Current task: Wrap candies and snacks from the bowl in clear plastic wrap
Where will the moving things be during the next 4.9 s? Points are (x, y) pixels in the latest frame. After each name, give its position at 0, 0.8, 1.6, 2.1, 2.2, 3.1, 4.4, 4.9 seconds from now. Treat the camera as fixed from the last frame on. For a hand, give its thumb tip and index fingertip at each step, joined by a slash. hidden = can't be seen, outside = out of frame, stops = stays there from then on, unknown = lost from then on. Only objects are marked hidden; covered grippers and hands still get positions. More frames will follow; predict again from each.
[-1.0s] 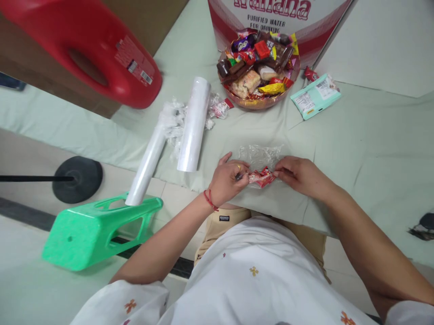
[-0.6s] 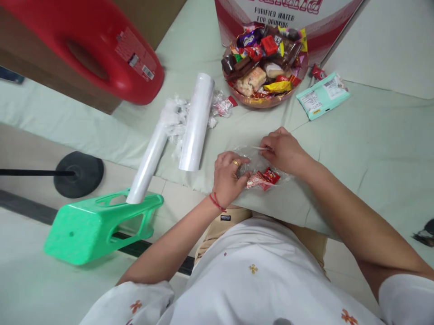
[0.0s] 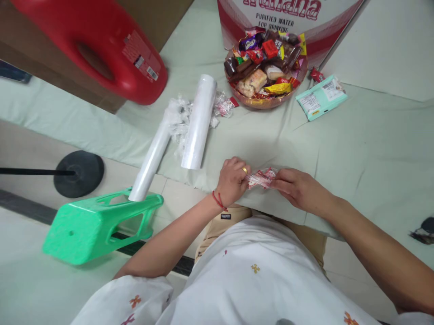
red wrapped candy: (262, 179) (263, 180) (264, 179) (279, 187) (280, 185) (283, 173) stops
small clear plastic wrap piece: (262, 179) (267, 183) (267, 179) (281, 189) (282, 187) (285, 172) (283, 181) (281, 178)
left hand: (247, 173)/(247, 180) (233, 208)/(243, 197) (241, 185)/(246, 185) (270, 219)/(275, 222) (275, 214)/(280, 216) (285, 195)/(291, 198) (281, 181)/(282, 173) (268, 190)/(285, 183)
right hand: (276, 186)/(265, 186) (298, 180)/(290, 171) (294, 178)/(284, 176) (299, 173)/(287, 174) (298, 173)/(285, 173) (286, 156)/(286, 149) (285, 198)/(277, 187) (282, 206)/(277, 189)

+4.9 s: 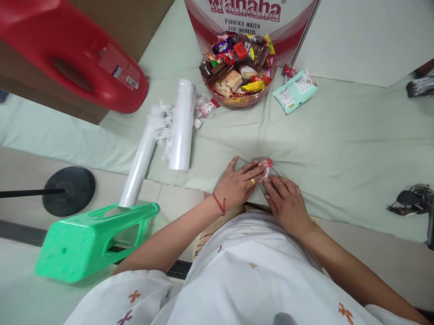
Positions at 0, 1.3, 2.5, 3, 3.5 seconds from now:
left hand: (254, 183)/(268, 174) (259, 179)/(263, 178) (254, 191)/(270, 186) (249, 195)/(268, 184) (243, 185)/(250, 185)
right hand: (268, 197)/(261, 180) (269, 174)/(268, 177) (275, 197)/(261, 191) (278, 189)/(266, 184) (271, 188)/(259, 179)

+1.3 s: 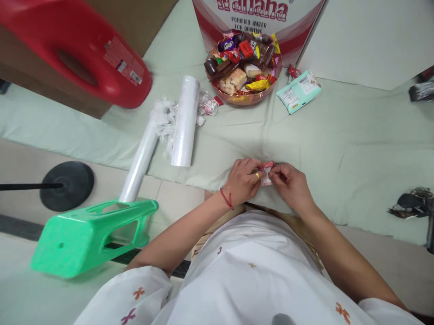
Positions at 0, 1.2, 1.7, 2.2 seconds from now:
left hand: (261, 178)/(265, 177) (256, 190)/(272, 185) (251, 194)/(270, 184) (245, 183)/(252, 183)
right hand: (271, 173)/(270, 176) (276, 197)/(263, 190) (280, 188)/(269, 183) (273, 187)/(261, 178)

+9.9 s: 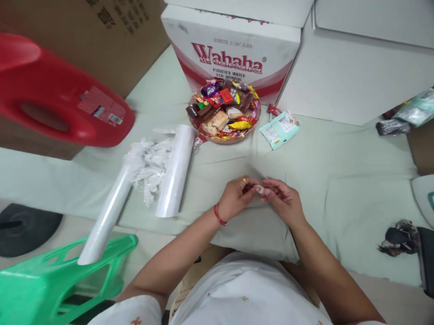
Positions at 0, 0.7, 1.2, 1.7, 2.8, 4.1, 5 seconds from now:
clear plastic wrap sheet: (260, 190) (262, 189) (266, 188) (266, 187) (280, 201) (280, 210) (269, 212)
left hand: (262, 187)/(261, 188) (261, 192)/(260, 190) (263, 188)/(252, 189) (266, 189)/(259, 194) (281, 207)/(278, 194) (273, 203)/(265, 203) (271, 202)/(262, 203)
right hand: (263, 191)/(261, 186) (267, 189)/(268, 194) (274, 188)/(274, 194) (271, 190)/(272, 194) (291, 202)/(281, 198) (278, 206)/(271, 210) (285, 197)/(280, 199)

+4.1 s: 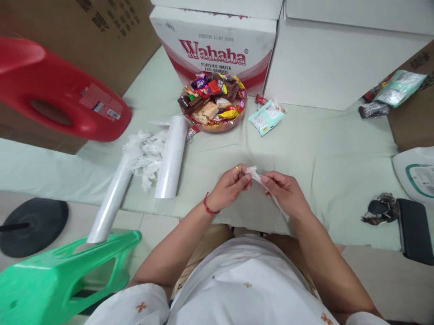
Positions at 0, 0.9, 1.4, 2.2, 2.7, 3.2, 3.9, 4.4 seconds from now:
clear plastic wrap sheet: (262, 181) (254, 186) (263, 190) (264, 185) (268, 178) (267, 184) (274, 174) (272, 176)
left hand: (254, 175)/(250, 179) (254, 176)/(249, 180) (252, 178)/(252, 183) (254, 184)/(248, 186) (245, 167)/(236, 171) (255, 176)/(262, 190) (252, 176)/(251, 189) (255, 179)/(254, 194)
right hand: (260, 179)/(256, 186) (267, 172)/(265, 177) (261, 176)/(258, 179) (279, 170)/(279, 177) (291, 168)/(293, 175) (291, 169)/(291, 177) (323, 162)/(302, 168) (292, 171)/(290, 176)

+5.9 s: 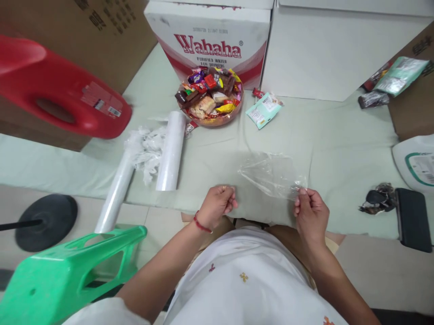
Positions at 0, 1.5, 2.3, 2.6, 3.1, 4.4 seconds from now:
clear plastic wrap sheet: (271, 175) (257, 182) (255, 196) (253, 196) (257, 187) (259, 168)
left hand: (241, 187)/(235, 199) (233, 190)/(226, 197) (209, 194)/(209, 196) (245, 162)/(254, 172) (246, 156)/(241, 167) (223, 140)/(222, 153)
right hand: (300, 189)/(298, 192) (284, 199)/(279, 201) (266, 165)/(269, 165) (265, 171)/(268, 173) (271, 169)/(272, 168) (299, 137)/(297, 151)

